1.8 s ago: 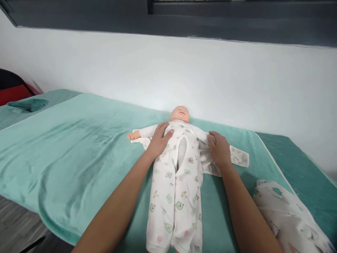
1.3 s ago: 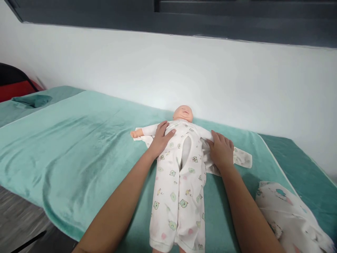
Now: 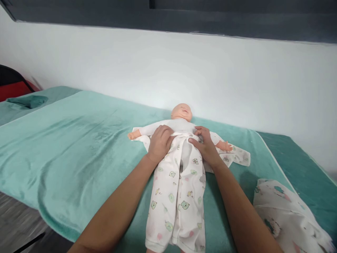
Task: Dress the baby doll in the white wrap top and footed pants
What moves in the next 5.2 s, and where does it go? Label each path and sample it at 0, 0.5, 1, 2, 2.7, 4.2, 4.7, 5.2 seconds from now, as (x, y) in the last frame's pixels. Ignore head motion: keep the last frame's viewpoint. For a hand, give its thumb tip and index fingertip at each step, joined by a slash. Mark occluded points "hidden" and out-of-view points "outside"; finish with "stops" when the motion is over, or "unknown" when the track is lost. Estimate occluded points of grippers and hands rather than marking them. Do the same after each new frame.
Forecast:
white open-crotch pants with green print: (177, 188) (177, 193) (177, 197) (180, 198) (179, 204) outside hidden hidden
left hand: (174, 135)/(174, 135) (173, 137)/(168, 138) (166, 155)/(163, 148) (169, 171)/(160, 167) (169, 197)/(162, 188) unknown
right hand: (189, 138)/(195, 136) (191, 141)/(204, 149) (195, 167)/(197, 159) (191, 181)/(196, 179) (189, 205)/(196, 195) unknown

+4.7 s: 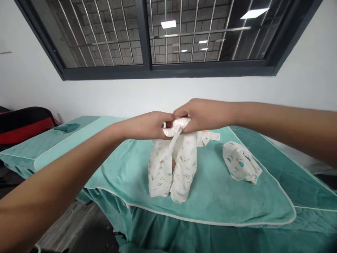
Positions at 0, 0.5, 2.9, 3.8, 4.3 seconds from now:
baby doll: (177, 131) (177, 131) (135, 127) (139, 122) (139, 122)
white open-crotch pants with green print: (173, 160) (177, 154) (156, 157) stops
white wrap top with green print: (204, 137) (204, 137) (204, 137) (184, 141) (174, 137)
left hand: (171, 134)/(169, 129) (154, 107)/(145, 109) (132, 124)/(136, 129) (160, 139)/(166, 129) (150, 124)/(154, 125)
right hand: (176, 130)/(184, 125) (226, 48)/(217, 92) (141, 115)/(144, 110) (174, 133)/(173, 135) (184, 134)/(184, 136)

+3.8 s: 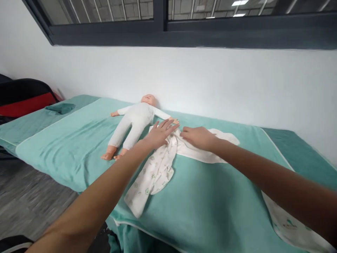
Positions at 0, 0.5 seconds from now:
white wrap top with green print: (200, 150) (197, 179)
left hand: (166, 141)/(176, 128) (153, 123)/(158, 123)
right hand: (186, 138)/(184, 139) (203, 144)/(202, 146)

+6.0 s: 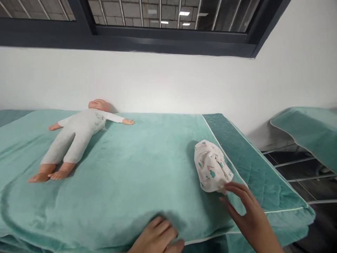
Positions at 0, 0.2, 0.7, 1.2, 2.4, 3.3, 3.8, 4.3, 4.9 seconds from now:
white wrap top with teal print: (212, 165) (208, 160) (203, 159) (166, 143) (159, 146) (160, 141) (151, 138) (153, 138) (154, 138)
white footed pants with teal print: hidden hidden hidden (185, 153) (170, 154) (172, 163) (198, 162) (225, 161) (203, 153)
right hand: (222, 197)/(221, 191) (211, 176)/(209, 172) (192, 175)/(188, 168) (194, 160)/(194, 149) (171, 156)/(174, 149) (169, 147)/(169, 143) unknown

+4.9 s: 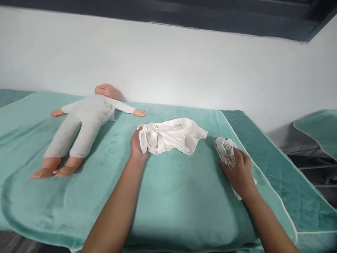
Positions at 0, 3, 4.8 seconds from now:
white footed pants with teal print: (229, 157) (241, 165) (244, 170)
right hand: (220, 160)/(231, 146) (246, 182)/(249, 163) (238, 157)/(245, 148)

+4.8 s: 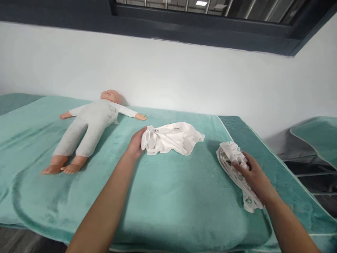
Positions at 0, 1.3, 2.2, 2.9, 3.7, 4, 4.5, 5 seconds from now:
white wrap top with teal print: (172, 138) (158, 155) (172, 130) (170, 163) (165, 156) (166, 147) stops
white footed pants with teal print: (237, 171) (239, 177) stops
left hand: (149, 125)/(151, 131) (163, 111)/(166, 105) (122, 105)/(135, 102) (129, 129)/(129, 127) (157, 137)/(151, 128) (157, 130)/(151, 121) stops
right hand: (232, 159)/(239, 151) (177, 126)/(171, 120) (225, 116)/(214, 112) (213, 136)/(206, 137) (171, 141)/(177, 131) (173, 133)/(177, 125) (172, 130)/(178, 123) (174, 130)/(178, 125)

